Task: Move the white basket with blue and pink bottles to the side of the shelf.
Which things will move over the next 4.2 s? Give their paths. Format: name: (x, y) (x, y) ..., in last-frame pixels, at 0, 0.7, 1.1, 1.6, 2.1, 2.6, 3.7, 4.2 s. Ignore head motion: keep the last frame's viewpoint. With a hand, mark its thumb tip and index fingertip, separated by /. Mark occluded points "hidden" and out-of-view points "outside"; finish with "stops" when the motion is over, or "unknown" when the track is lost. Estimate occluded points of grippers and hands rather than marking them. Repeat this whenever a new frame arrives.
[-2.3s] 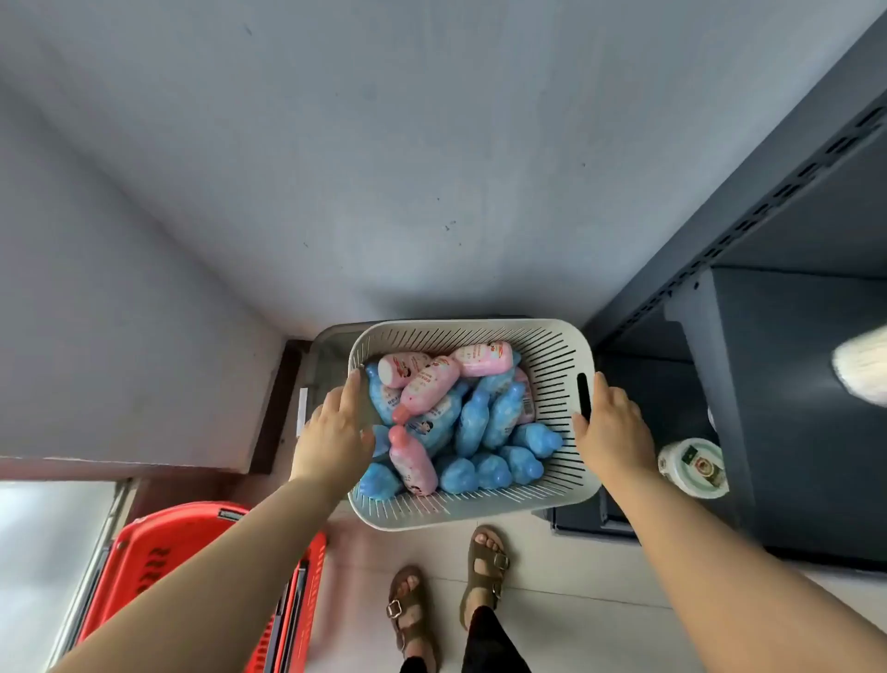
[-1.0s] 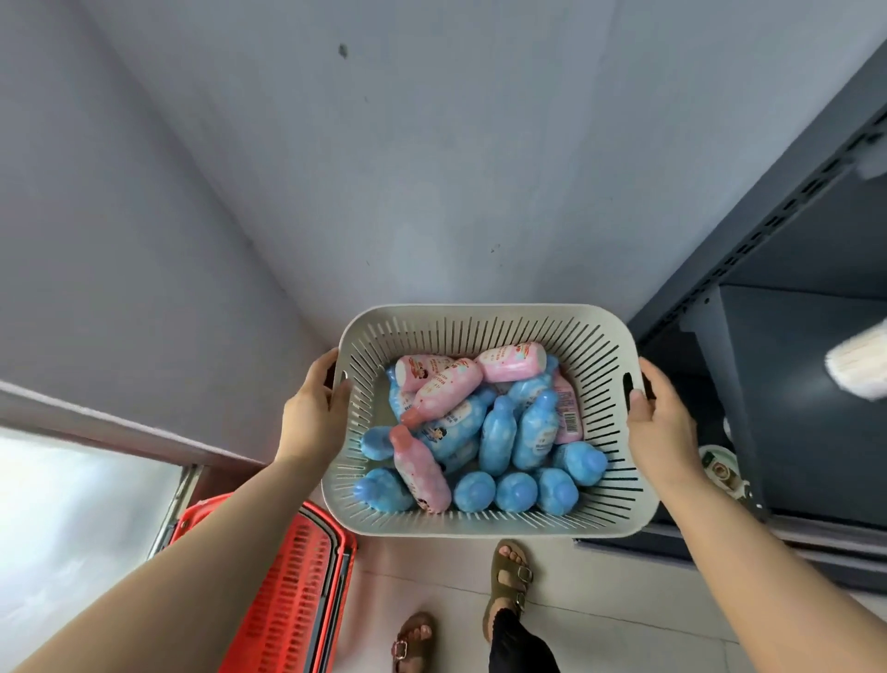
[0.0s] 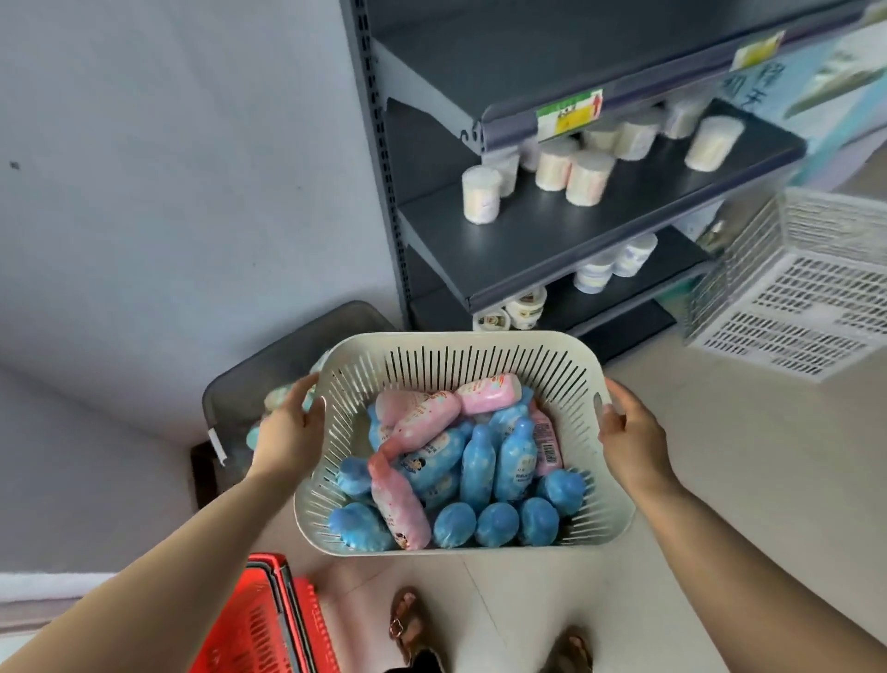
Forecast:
white slotted basket: (464, 444) (791, 448) (875, 380) outside outside outside outside outside
left hand: (319, 398)/(319, 374) (657, 346)/(658, 325) (771, 267)/(771, 256) outside outside outside outside/(880, 137) (886, 160)/(868, 141)
right hand: (605, 403)/(599, 376) outside outside outside outside outside outside outside

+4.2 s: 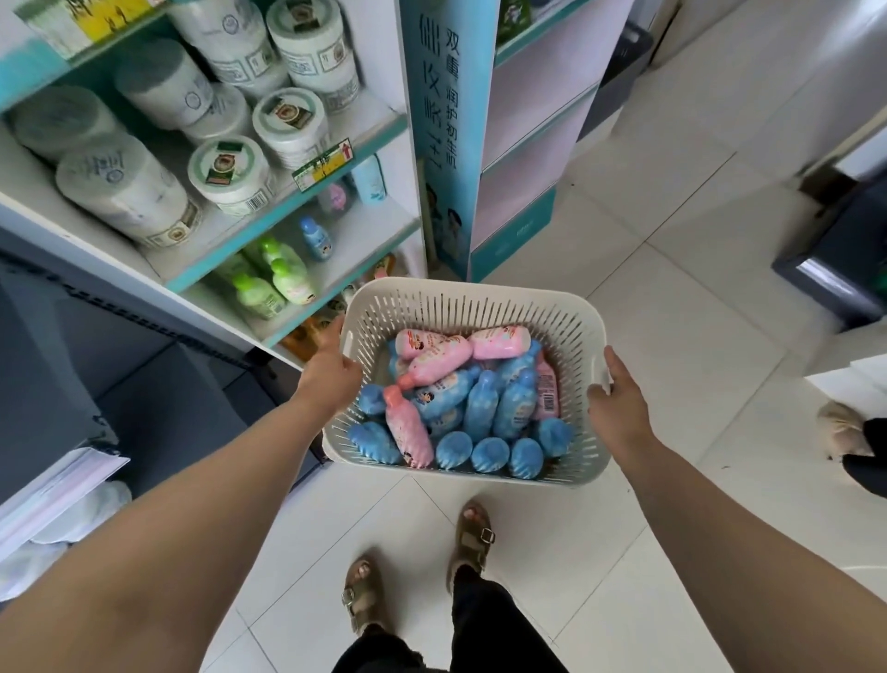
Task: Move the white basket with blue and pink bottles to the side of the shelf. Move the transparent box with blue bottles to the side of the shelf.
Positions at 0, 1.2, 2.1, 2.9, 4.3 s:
white slotted basket: (468, 382) (375, 593) hidden hidden hidden
left hand: (353, 363)/(340, 312) outside unknown
right hand: (600, 387)/(608, 348) (98, 408)/(35, 301) unknown

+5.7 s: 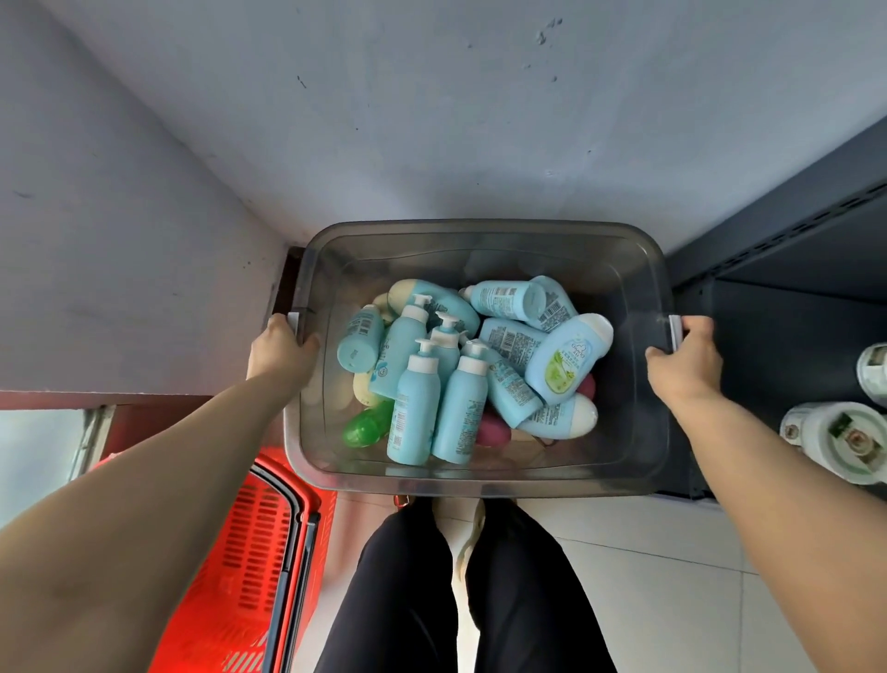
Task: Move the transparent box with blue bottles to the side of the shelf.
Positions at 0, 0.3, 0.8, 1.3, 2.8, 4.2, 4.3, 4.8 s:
transparent gray plastic box: (481, 358) (480, 403) (444, 660) outside hidden hidden hidden hidden
left hand: (312, 334)/(294, 336) (244, 358)/(230, 316) (8, 523)/outside outside unknown
right hand: (654, 349)/(676, 329) (707, 367)/(740, 327) outside outside unknown

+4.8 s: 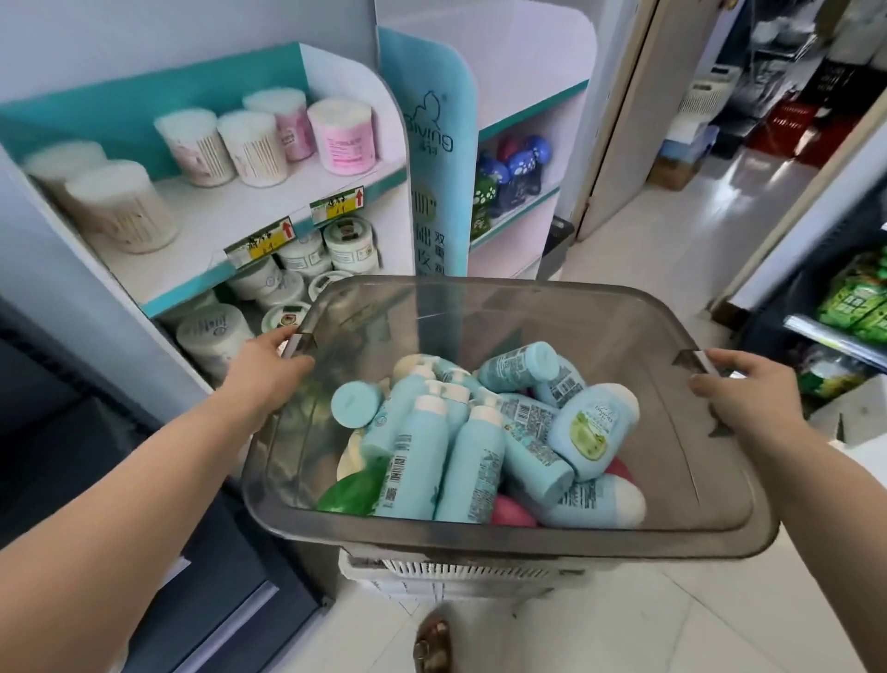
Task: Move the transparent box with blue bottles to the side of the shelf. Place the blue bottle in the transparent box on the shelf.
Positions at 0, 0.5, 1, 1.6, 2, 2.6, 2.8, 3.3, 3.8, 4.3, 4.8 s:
transparent gray plastic box: (506, 419) (504, 386) (505, 394) stops
light blue pump bottle: (414, 459) (414, 459) (414, 459) (422, 427) (417, 421) (319, 331) (91, 353) outside outside outside outside
light blue pump bottle: (473, 466) (473, 466) (473, 466) (475, 430) (480, 419) (474, 273) (312, 264) outside outside outside outside
left hand: (312, 353)/(297, 323) (323, 332)/(310, 305) (353, 326)/(341, 289) (460, 390)/(434, 380) (455, 375)/(438, 363) (301, 247)/(302, 222) (18, 240)/(20, 203) outside outside outside outside
right hand: (687, 379)/(701, 348) (675, 347)/(685, 322) (637, 332)/(661, 288) (449, 395)/(483, 382) (471, 391)/(475, 371) (477, 197)/(458, 138) (298, 140)/(278, 76) outside outside outside outside

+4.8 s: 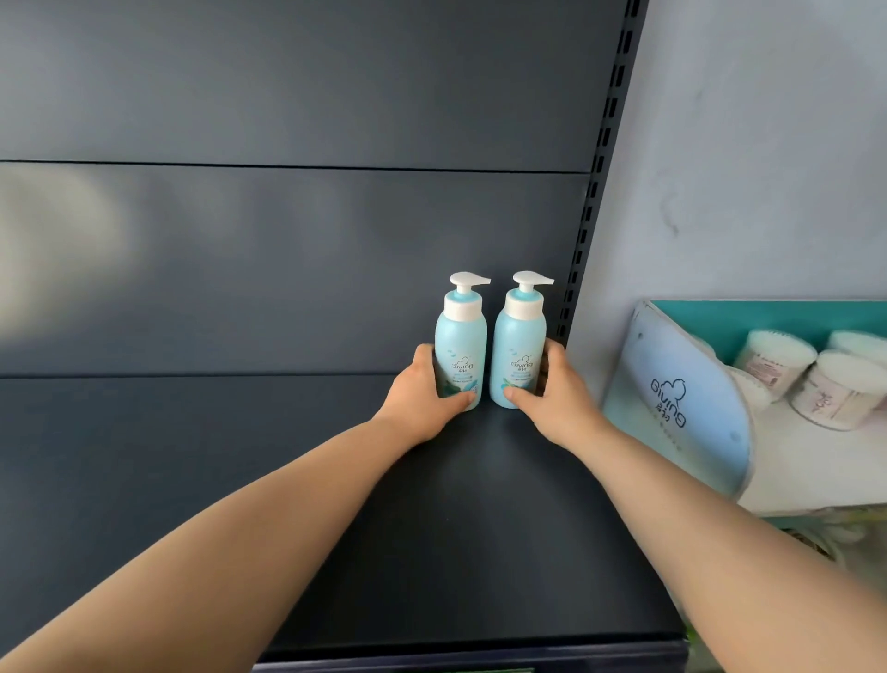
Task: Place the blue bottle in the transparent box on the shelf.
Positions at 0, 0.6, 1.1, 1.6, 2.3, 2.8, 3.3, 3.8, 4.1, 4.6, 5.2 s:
light blue pump bottle: (460, 351) (451, 340) (452, 319) stops
light blue pump bottle: (518, 350) (517, 339) (516, 325) stops
light blue pump bottle: outside outside outside outside outside outside outside outside (577, 487) (447, 436) (448, 405)
light blue pump bottle: outside outside outside outside outside outside outside outside (842, 545) (562, 442) (545, 422)
left hand: (474, 394)/(445, 355) (461, 382)/(436, 358) (573, 355)/(554, 283) outside outside outside outside outside (624, 454)/(555, 403) (486, 420)/(434, 383) (465, 451)/(439, 393)
right hand: (507, 390)/(532, 340) (510, 380)/(537, 342) (612, 359)/(645, 296) outside outside outside outside outside (779, 432)/(810, 373) (521, 365)/(552, 337) (524, 459)/(542, 386)

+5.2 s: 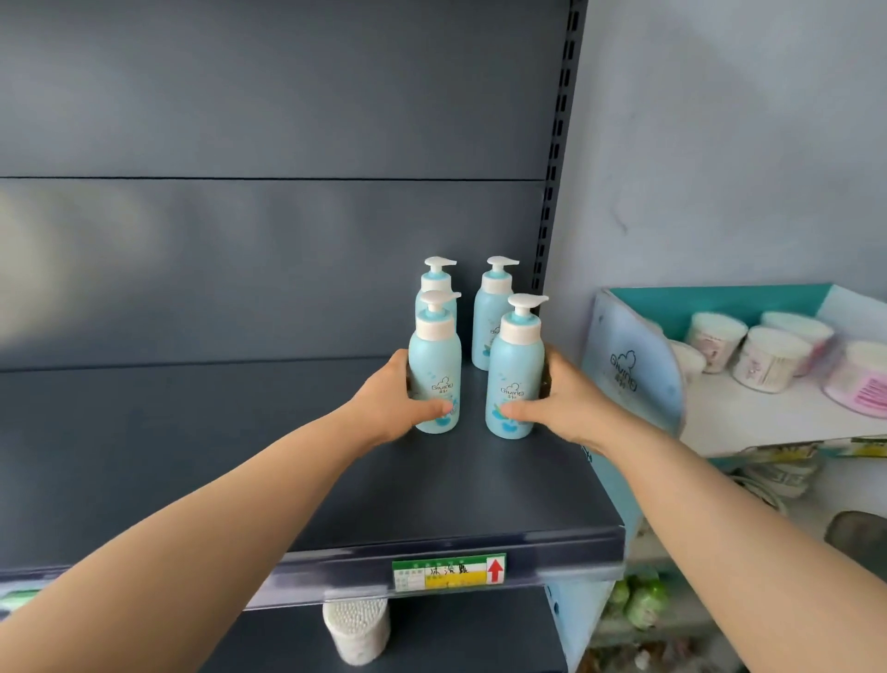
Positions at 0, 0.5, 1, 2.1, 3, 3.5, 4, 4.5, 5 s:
light blue pump bottle: (435, 372) (437, 348) (442, 346) (430, 334) stops
light blue pump bottle: (514, 377) (504, 344) stops
light blue pump bottle: outside outside outside outside outside outside outside outside (498, 396)
light blue pump bottle: outside outside outside outside outside outside outside outside (596, 396)
left hand: (450, 407)/(428, 363) (450, 392)/(426, 355) (456, 387)/(432, 355) outside outside outside outside (856, 498)/(791, 437) (516, 430)/(470, 388)
right hand: (499, 411)/(513, 353) (494, 382)/(515, 343) (487, 382)/(506, 346) outside outside outside outside outside (562, 411)/(575, 364)

